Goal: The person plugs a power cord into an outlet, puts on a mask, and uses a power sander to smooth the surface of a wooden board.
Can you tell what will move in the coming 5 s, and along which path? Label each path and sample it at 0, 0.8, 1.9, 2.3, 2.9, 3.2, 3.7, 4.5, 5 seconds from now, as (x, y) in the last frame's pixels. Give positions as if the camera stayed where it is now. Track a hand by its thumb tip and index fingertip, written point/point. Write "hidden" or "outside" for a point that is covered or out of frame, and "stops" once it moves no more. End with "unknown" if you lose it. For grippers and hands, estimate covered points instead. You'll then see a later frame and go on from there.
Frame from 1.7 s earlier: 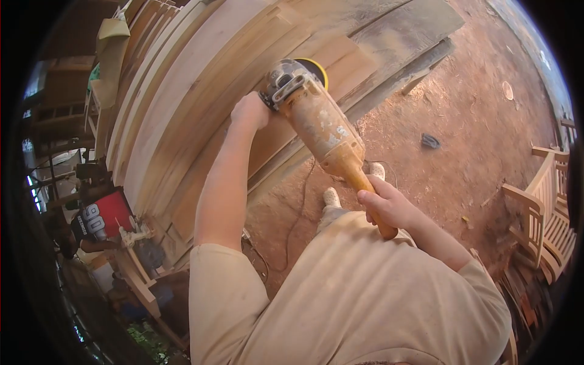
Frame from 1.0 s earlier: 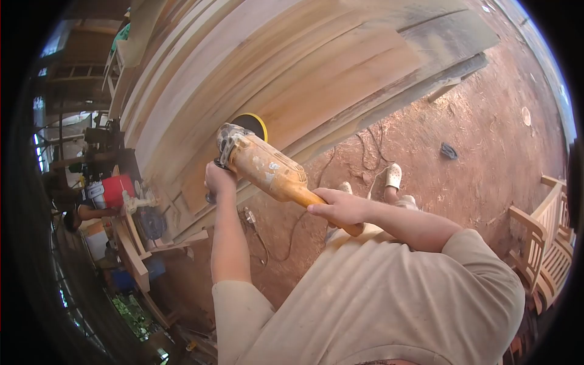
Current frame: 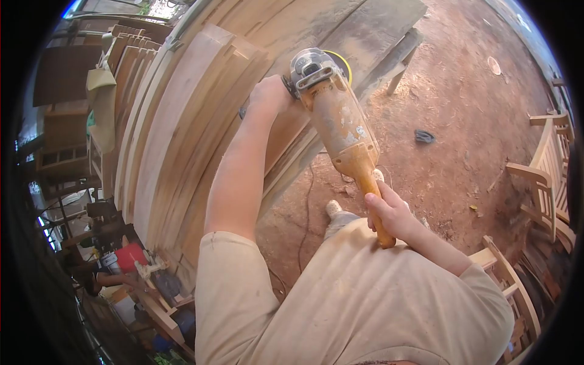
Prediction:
orange power sander: (339, 123) (240, 227) (340, 113) (293, 164) (249, 214) (281, 173) (339, 114) (249, 223) (254, 237)
left hand: (285, 93)/(278, 92) (212, 223)/(208, 222) (283, 81)/(278, 78) (245, 145)/(241, 142) (216, 210)/(212, 209) (235, 161)/(232, 160) (285, 83)/(278, 81) (216, 211)/(213, 207) (227, 236)/(221, 233)
right hand: (366, 193)/(361, 190) (270, 260)/(281, 255) (366, 176)/(362, 173) (326, 221)/(327, 211) (286, 248)/(288, 236) (318, 224)/(321, 218) (367, 172)/(361, 175) (277, 264)/(284, 258) (289, 271)/(296, 264)

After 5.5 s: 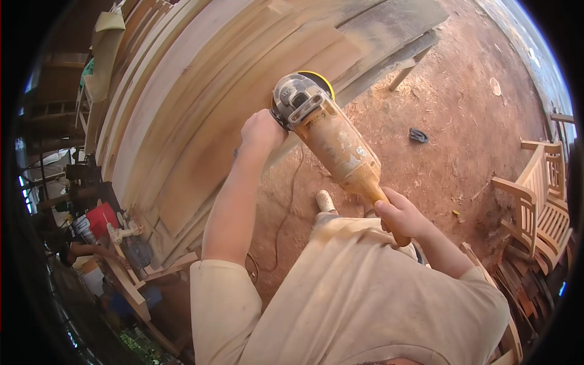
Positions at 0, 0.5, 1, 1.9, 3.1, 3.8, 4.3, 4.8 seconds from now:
orange power sander: (335, 146) (391, 99) (331, 134) (194, 238) (337, 143) (373, 85) (254, 161) (191, 211)
left hand: (282, 126)/(275, 124) (336, 61)/(331, 57) (272, 117)/(270, 111) (181, 244)/(179, 241) (286, 110)/(282, 106) (322, 56)/(319, 49) (209, 149)/(212, 146) (171, 211)/(173, 209)
right hand: (378, 199)/(372, 195) (421, 155)/(410, 157) (374, 181)/(365, 181) (209, 255)/(219, 254) (367, 191)/(362, 199) (396, 133)/(381, 146) (291, 190)/(293, 197) (214, 229)/(222, 232)

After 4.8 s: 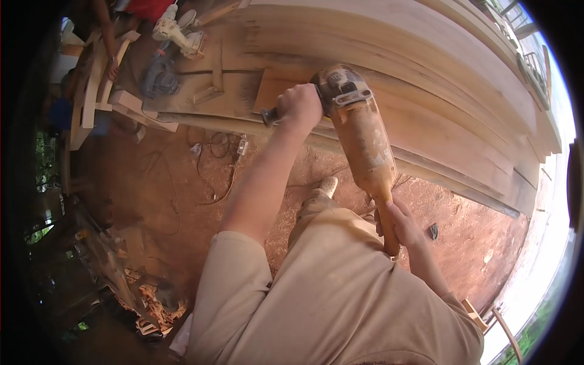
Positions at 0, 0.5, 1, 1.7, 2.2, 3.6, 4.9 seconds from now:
orange power sander: (363, 141) (301, 120) (303, 120) (314, 121) (295, 148) (230, 139) (143, 113)
left hand: (311, 99)/(309, 98) (253, 95)/(247, 93) (256, 94)/(251, 94) (279, 81)/(271, 79) (274, 75)/(271, 67) (227, 73)/(237, 64) (138, 100)/(140, 98)
right hand: (389, 196)/(376, 200) (333, 166)/(330, 176) (333, 170)/(329, 176) (330, 204)/(332, 186) (269, 258)/(292, 230) (209, 217)/(218, 205) (131, 145)/(146, 144)

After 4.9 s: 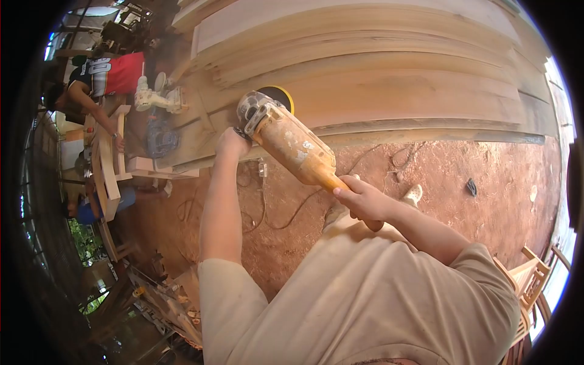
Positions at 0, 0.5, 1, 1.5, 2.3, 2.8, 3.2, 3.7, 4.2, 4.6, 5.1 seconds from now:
orange power sander: (292, 146) (466, 141) (519, 148) (522, 166) (402, 145) (304, 138) (350, 130) (435, 174) (456, 133) (533, 107) hidden
left hand: (248, 134)/(244, 132) (415, 102)/(405, 96) (503, 98)/(498, 90) (513, 120)/(507, 112) (341, 127)/(331, 121) (246, 135)/(239, 132) (293, 110)/(279, 106) (398, 72)/(386, 57) unknown
right hand: (337, 188)/(337, 183) (479, 200)/(466, 193) (523, 195)/(512, 189) (517, 213)/(508, 208) (444, 192)/(432, 190) (355, 168)/(349, 167) (401, 192)/(391, 191) (391, 306)/(383, 282) (354, 224)/(372, 211) (458, 180)/(482, 192) (506, 223)/(514, 199)

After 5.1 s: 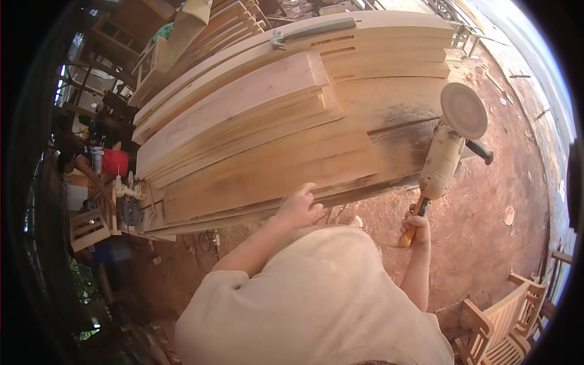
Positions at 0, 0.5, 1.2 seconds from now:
orange power sander: (442, 160) (452, 131) (443, 123)
left hand: (320, 203)/(311, 202) (274, 187)/(267, 192) (183, 190)/(180, 200)
right hand: (408, 212)/(411, 202) (424, 176)/(434, 176) (375, 132)/(389, 128)

